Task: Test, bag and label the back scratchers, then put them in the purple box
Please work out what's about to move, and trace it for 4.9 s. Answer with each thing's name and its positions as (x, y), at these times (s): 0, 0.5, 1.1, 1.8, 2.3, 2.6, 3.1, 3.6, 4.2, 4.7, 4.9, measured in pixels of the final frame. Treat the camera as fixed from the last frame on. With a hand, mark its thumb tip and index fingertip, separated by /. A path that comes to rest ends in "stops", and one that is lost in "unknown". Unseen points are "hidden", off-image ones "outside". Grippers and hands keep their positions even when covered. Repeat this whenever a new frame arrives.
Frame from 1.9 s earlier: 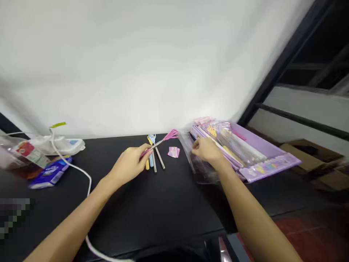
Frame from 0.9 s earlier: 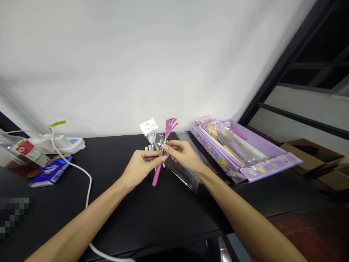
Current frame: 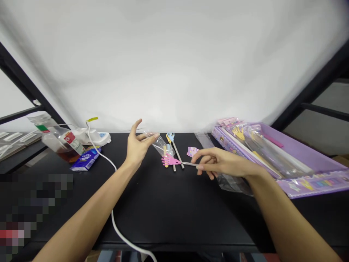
pink back scratcher: (191, 164) (190, 154) (190, 157) (193, 153) (187, 151) (181, 153) (169, 145) (165, 142) (167, 142) (167, 144) (171, 146)
clear plastic bag: (158, 143) (156, 140) (156, 121) (158, 137) (167, 145) (165, 144) (158, 138) (166, 143) (164, 140) (163, 140) (168, 144)
left hand: (159, 135)/(142, 120) (162, 135)/(146, 116) (171, 146)/(166, 127) (158, 131)/(139, 118) (171, 139)/(158, 124) (169, 139)/(159, 126) (160, 132)/(144, 119) unknown
right hand: (196, 168)/(191, 164) (195, 156)/(192, 154) (195, 158)/(190, 158) (195, 155)/(192, 153) (190, 157)/(195, 154) (189, 161)/(192, 156) (194, 164)/(196, 157) (185, 166)/(196, 157) (186, 162)/(188, 160) (186, 164)/(188, 162) (187, 167)/(193, 165)

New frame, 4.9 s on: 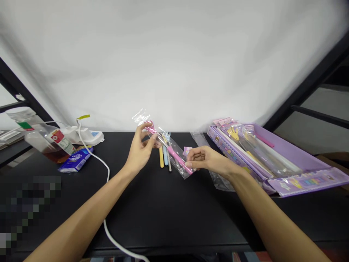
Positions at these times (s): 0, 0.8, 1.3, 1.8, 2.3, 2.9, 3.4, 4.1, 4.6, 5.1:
pink back scratcher: (167, 146) (174, 200) (173, 206) (173, 206) (173, 206) (173, 206) (173, 206) (174, 203) (173, 163) (172, 153)
clear plastic bag: (165, 144) (178, 200) (176, 205) (177, 204) (178, 205) (179, 205) (176, 203) (178, 203) (172, 159) (170, 149)
small pink label: hidden (189, 152) (189, 152) (187, 150) (178, 145) (174, 149) (171, 151) (174, 149) (144, 127) (141, 122)
left hand: (161, 136)/(154, 126) (170, 147)/(168, 143) (167, 147)/(163, 146) (169, 152)/(168, 149) (171, 157)/(174, 142) (174, 157)/(173, 143) (173, 153)/(169, 142) (177, 162)/(174, 137) (157, 135)/(141, 120) (159, 134)/(150, 128)
right hand: (184, 168)/(189, 166) (188, 158)/(187, 147) (188, 157)/(187, 148) (187, 150)/(186, 144) (185, 146)/(181, 141) (178, 148)/(173, 147) (178, 151)/(171, 148) (180, 147)/(181, 148) (174, 162)/(176, 166) (178, 159)/(180, 164)

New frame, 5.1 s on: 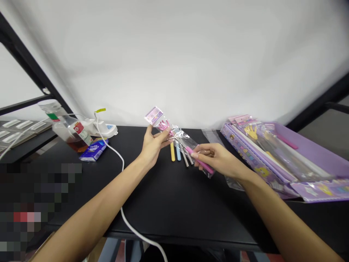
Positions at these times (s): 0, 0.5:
pink back scratcher: (186, 148) (287, 127)
clear plastic bag: (183, 144) (280, 125)
small pink label: (154, 116) (255, 91)
left hand: (172, 128)/(162, 123) (244, 148)/(243, 144)
right hand: (191, 154)/(192, 160) (284, 131)/(280, 133)

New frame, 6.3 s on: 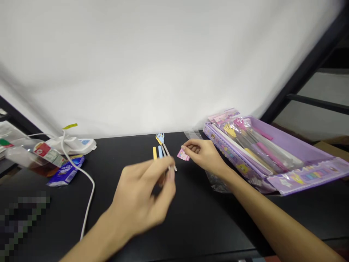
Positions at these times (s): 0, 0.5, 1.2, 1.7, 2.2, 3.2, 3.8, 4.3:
telescopic back scratcher shaft with blue claw: (164, 148) (161, 157) (168, 147) (167, 149) (169, 150) (194, 141) (187, 149) (176, 146)
light blue handle grip: (160, 152) (160, 152) (154, 153) (152, 155) (157, 149) (156, 149) (150, 152) (148, 152)
yellow handle grip: (155, 154) (155, 160) hidden hidden hidden (163, 170) stops
left hand: (167, 160)/(170, 156) (156, 153)/(154, 149) (155, 154)/(154, 156) (156, 157)/(153, 157) (158, 152)/(157, 155) (160, 150)/(163, 146) (160, 151)/(161, 148) (162, 152)/(162, 151)
right hand: (182, 148)/(181, 151) (170, 159)/(168, 154) (177, 155)/(173, 141) (176, 157)/(173, 142) (172, 153)/(174, 155) (192, 124)/(187, 140) (187, 134)/(183, 152) (183, 133)/(185, 139)

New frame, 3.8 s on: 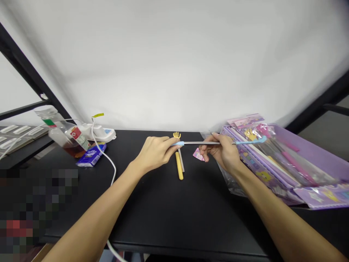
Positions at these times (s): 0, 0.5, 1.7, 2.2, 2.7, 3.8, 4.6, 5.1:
telescopic back scratcher shaft with blue claw: (224, 143) (210, 140) (196, 150) (214, 142) (211, 145) (209, 141) (207, 135) (213, 133)
light blue handle grip: (173, 145) (173, 145) (170, 152) (181, 143) (178, 144) hidden (130, 156) (133, 153)
left hand: (180, 146)/(179, 143) (182, 147)/(181, 147) (182, 153)/(173, 163) (181, 148)/(182, 144) (177, 144)/(175, 149) (178, 145)/(176, 144) (177, 142)/(177, 139) (179, 141)/(179, 136)
right hand: (210, 133)/(204, 150) (207, 131)/(207, 137) (197, 150)/(195, 156) (211, 144)/(208, 148) (205, 146)/(203, 152) (208, 137)/(209, 137) (243, 117)/(234, 125) (256, 113)/(240, 123)

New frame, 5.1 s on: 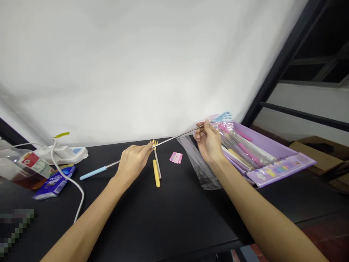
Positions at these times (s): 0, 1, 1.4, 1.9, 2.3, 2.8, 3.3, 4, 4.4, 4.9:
telescopic back scratcher shaft with blue claw: (171, 139) (187, 136) (183, 137) (169, 146) (179, 136) (173, 139) (171, 139) (165, 145) (170, 141) (176, 140)
light blue handle grip: (93, 173) (146, 151) (143, 148) (145, 149) (147, 149) (104, 164) (93, 161) (75, 179) (79, 163) (103, 161)
left hand: (152, 149)/(153, 144) (149, 153)/(145, 150) (150, 150)/(147, 150) (158, 153)/(157, 152) (150, 151)/(149, 147) (150, 149)/(150, 144) (142, 147)/(146, 143) (162, 148)/(165, 144) (154, 147)/(154, 144) (154, 148)/(155, 143)
right hand: (207, 116)/(199, 125) (209, 116)/(212, 126) (194, 126)/(200, 135) (166, 148)/(167, 146) (188, 129)/(190, 133) (204, 119)/(206, 129) (233, 112)/(226, 124) (233, 111)/(218, 124) (249, 115)/(232, 126) (228, 120)/(216, 128)

